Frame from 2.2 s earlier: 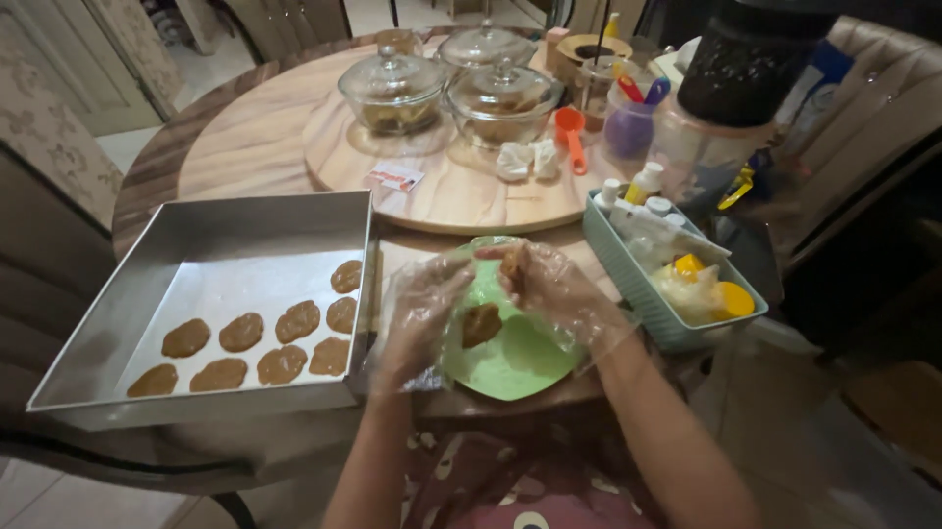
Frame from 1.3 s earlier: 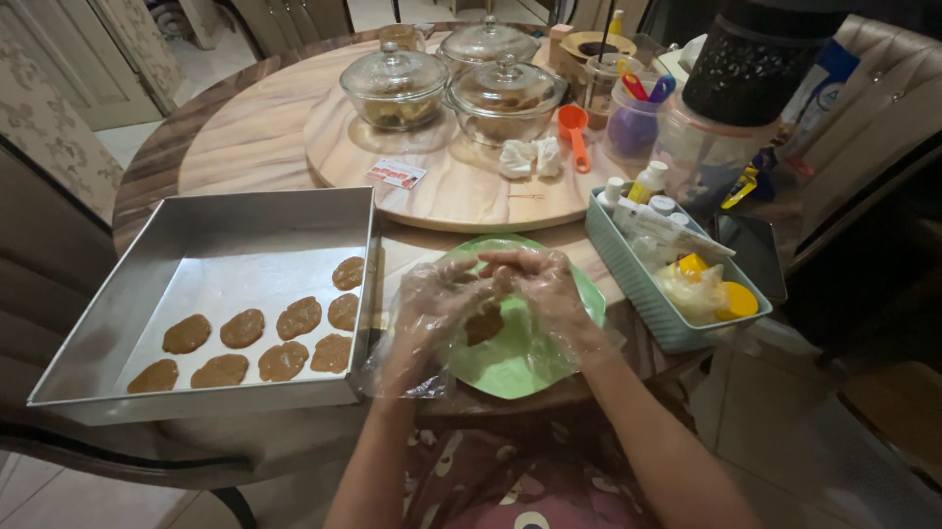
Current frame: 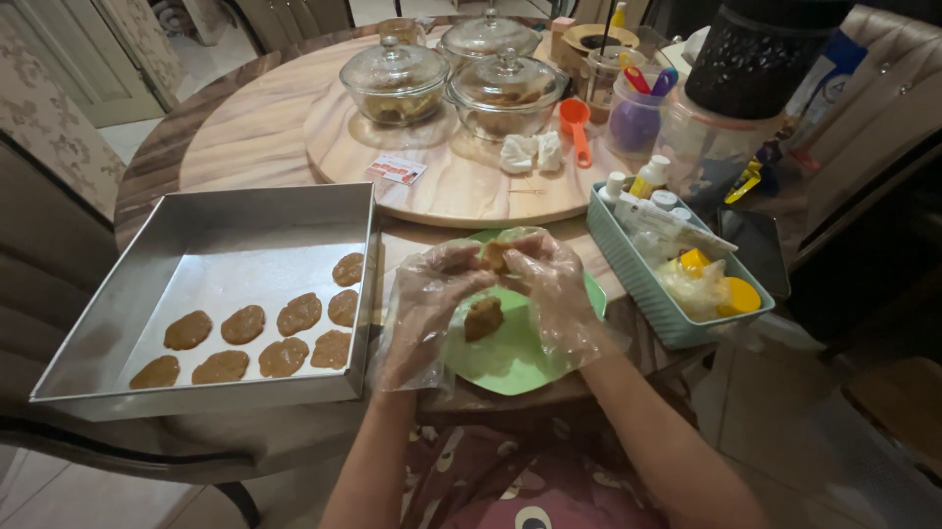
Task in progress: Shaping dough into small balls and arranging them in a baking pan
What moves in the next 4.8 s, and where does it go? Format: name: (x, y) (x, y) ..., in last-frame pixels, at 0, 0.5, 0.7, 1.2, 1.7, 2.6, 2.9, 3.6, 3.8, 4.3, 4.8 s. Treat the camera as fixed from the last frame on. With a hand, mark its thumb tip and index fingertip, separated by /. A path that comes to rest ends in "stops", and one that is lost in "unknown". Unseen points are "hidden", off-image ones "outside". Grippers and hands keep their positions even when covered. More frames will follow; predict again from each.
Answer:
small piece of brown dough: (495, 257) (490, 269) (491, 271) (492, 273) (494, 270) (499, 264) (499, 268) (496, 261) (482, 262) (484, 284) (484, 273)
left hand: (503, 287)/(493, 247) (467, 319)/(486, 268) (472, 313)/(485, 261) (492, 265)/(484, 248) (464, 250)/(459, 238) (513, 277)/(497, 263) (506, 263)/(499, 255) (503, 265)/(488, 249) (497, 262)/(488, 249) (477, 276)/(477, 277) (492, 276)/(485, 261)
right hand: (499, 255)/(501, 244) (488, 276)/(486, 252) (488, 279)/(487, 255) (483, 258)/(476, 255) (533, 214)/(533, 252) (496, 255)/(492, 238) (488, 262)/(489, 238) (502, 253)/(498, 235) (485, 258)/(487, 241) (495, 279)/(487, 261) (487, 288)/(484, 262)

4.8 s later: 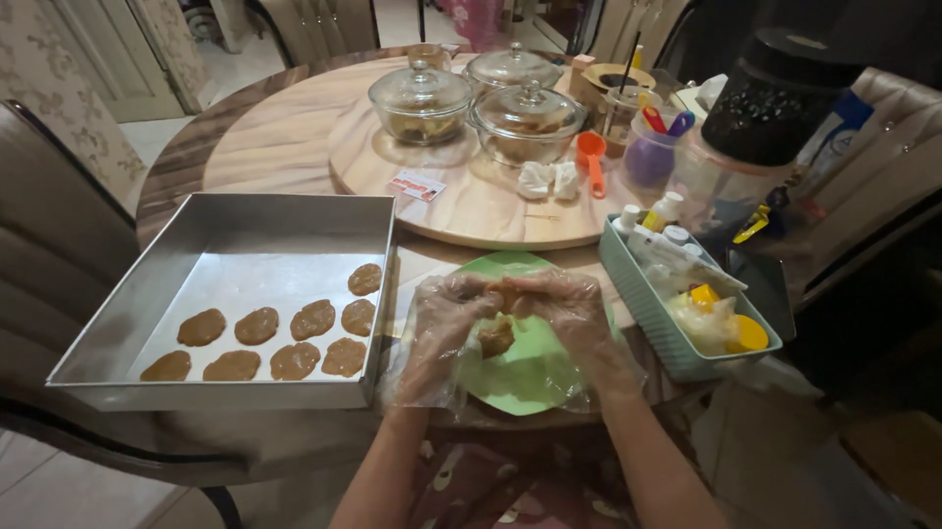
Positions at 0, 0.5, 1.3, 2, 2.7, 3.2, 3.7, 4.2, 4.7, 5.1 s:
small piece of brown dough: (503, 291) (508, 301) (505, 295) (507, 289) (523, 278) (512, 299) (515, 288) (501, 293) (521, 295) (523, 288)
left hand: (511, 295)/(505, 280) (504, 304)/(498, 296) (499, 303)/(500, 295) (517, 303)/(490, 253) (515, 288)/(503, 269) (524, 291)/(511, 281) (504, 285)/(486, 264) (501, 306)/(499, 287) (518, 292)/(490, 263) (463, 277)/(467, 268)
right hand: (506, 306)/(505, 280) (499, 310)/(494, 282) (500, 305)/(487, 283) (490, 315)/(484, 282) (510, 289)/(508, 274) (501, 291)/(499, 280) (518, 283)/(520, 271) (499, 307)/(498, 292) (514, 294)/(508, 278) (521, 282)/(525, 264)

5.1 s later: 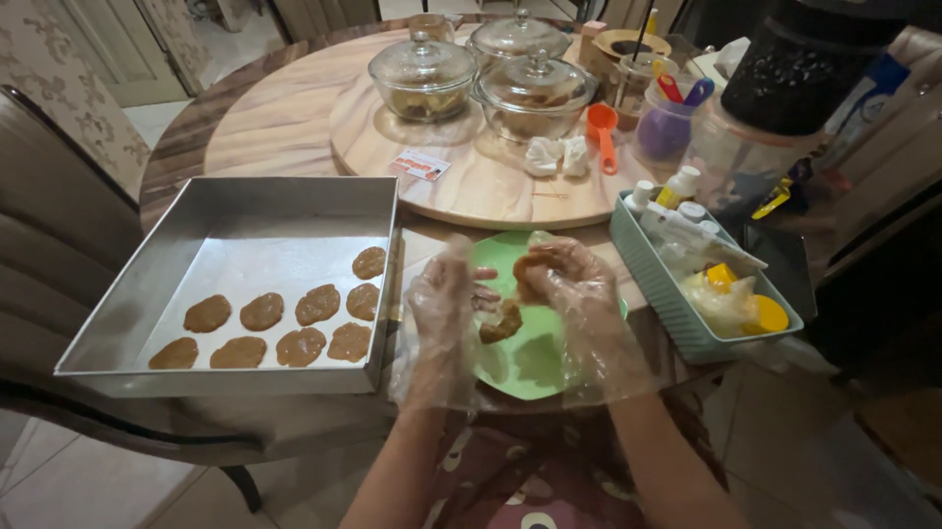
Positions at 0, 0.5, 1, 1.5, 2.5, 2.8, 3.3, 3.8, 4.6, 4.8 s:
small piece of brown dough: (528, 273) (513, 291) (530, 274) (521, 298) (532, 275) (517, 289) (526, 269) (515, 282) (521, 287) (522, 288)
left hand: (466, 263)/(471, 253) (531, 286)/(517, 281) (546, 285)/(525, 272) (519, 303)/(525, 290) (548, 298)/(527, 285) (520, 291)/(517, 274) (515, 280)/(514, 292) (524, 295)/(519, 297) (538, 301)/(517, 263) (534, 297)/(520, 279)
right hand: (526, 267)/(531, 249) (512, 280)/(505, 268) (530, 265)/(530, 248) (540, 309)/(522, 296) (534, 268)/(527, 254) (520, 286)/(517, 273) (526, 277)/(529, 271) (512, 296)/(511, 273) (510, 291)/(512, 283) (515, 279)/(518, 265)

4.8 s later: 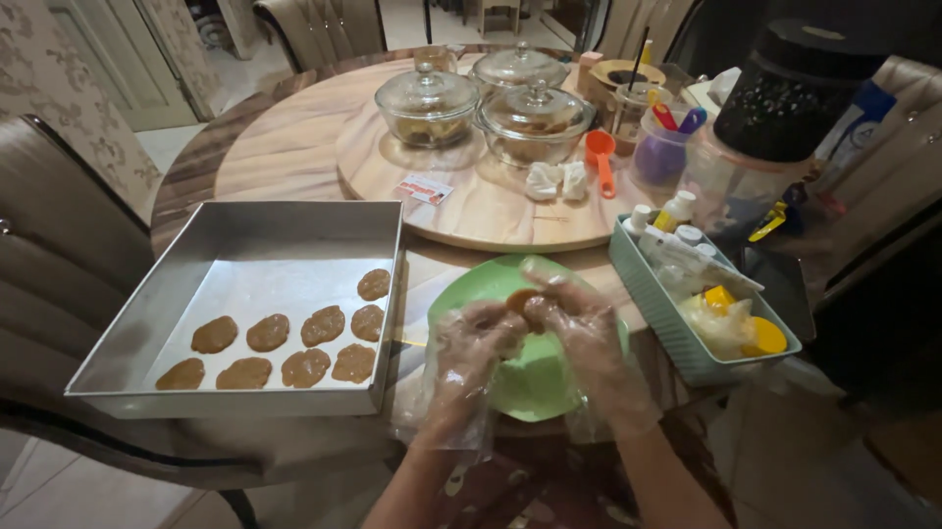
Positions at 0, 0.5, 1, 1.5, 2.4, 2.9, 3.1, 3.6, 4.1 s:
small piece of brown dough: (524, 304) (515, 317) (518, 311) (510, 319) (510, 309) (492, 300) (509, 307) (509, 300) (504, 301)
left hand: (536, 313)/(521, 296) (539, 316)/(517, 306) (524, 305)/(510, 303) (504, 341)/(497, 294) (496, 328)/(506, 317) (499, 301)/(490, 296) (509, 314)/(504, 310) (522, 295)/(521, 293) (498, 302)/(504, 293)
right hand: (517, 296)/(520, 282) (509, 305)/(504, 300) (525, 297)/(522, 287) (507, 309)/(501, 290) (510, 306)/(504, 297) (495, 313)/(499, 307) (492, 313)/(487, 296) (513, 291)/(504, 285) (509, 298)/(510, 268)

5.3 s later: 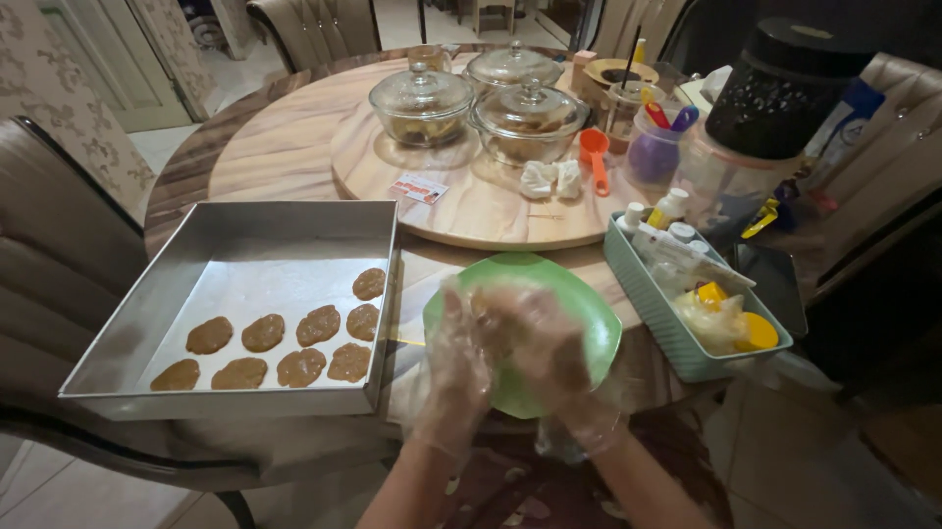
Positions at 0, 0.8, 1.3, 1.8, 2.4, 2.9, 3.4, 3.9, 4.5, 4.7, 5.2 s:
small piece of brown dough: (484, 313) (499, 316) (512, 303) (515, 314) (513, 305) (514, 311) (509, 298) (520, 309) (441, 243) (323, 249) (323, 285)
left hand: (467, 289)/(490, 277) (438, 288)/(496, 281) (509, 304)/(502, 302) (510, 308)/(503, 310) (518, 303)/(498, 285) (500, 307)/(476, 269) (522, 315)/(470, 264) (514, 318)/(484, 280) (527, 330)/(504, 299) (485, 348)/(458, 317) (469, 366)/(442, 349)
right hand: (494, 310)/(485, 295) (496, 298)/(490, 283) (513, 290)/(508, 276) (504, 293)/(496, 295) (510, 283)/(499, 277) (505, 292)/(496, 292) (507, 299)/(503, 287) (507, 296)/(498, 290) (446, 232)/(434, 220) (308, 231)/(297, 234) (321, 262)/(309, 271)

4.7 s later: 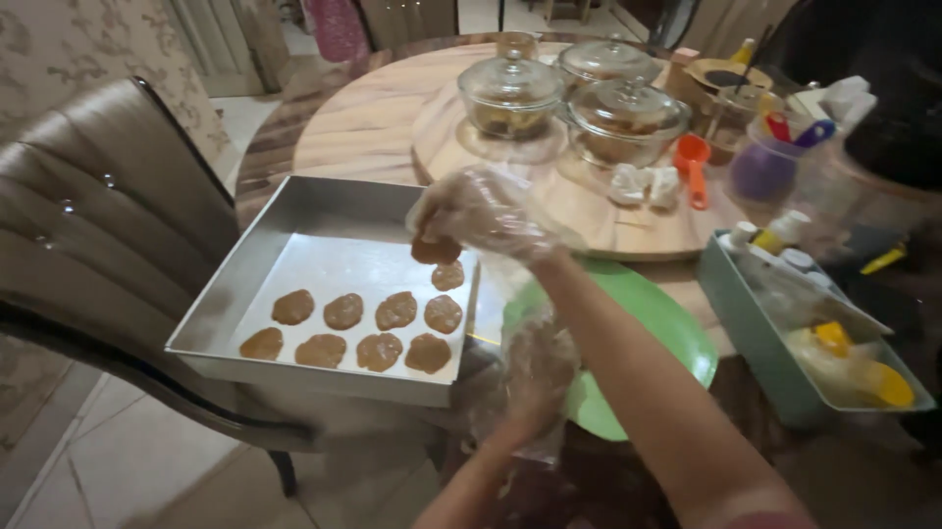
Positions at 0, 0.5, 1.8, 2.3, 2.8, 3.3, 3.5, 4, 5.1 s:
small piece of brown dough: (436, 247) (404, 276) (419, 279) stops
small piece of brown dough: hidden hidden hidden hidden (622, 339) (611, 334) (618, 304) (624, 311) hidden
left hand: (557, 360)/(532, 324) (531, 373)/(503, 352) (567, 367)/(558, 356) (578, 356)/(560, 336) (584, 350)/(575, 352) (606, 331)/(608, 334) (603, 328)/(603, 330) (598, 329)/(593, 322) (595, 336)/(580, 315)
right hand: (418, 225)/(405, 226) (402, 251)/(391, 259) (576, 374)/(565, 353) (574, 362)/(572, 356) (608, 320)/(598, 317) (624, 306)/(606, 305) (619, 280)/(601, 263) (636, 265)/(613, 281) (650, 260)/(642, 316)

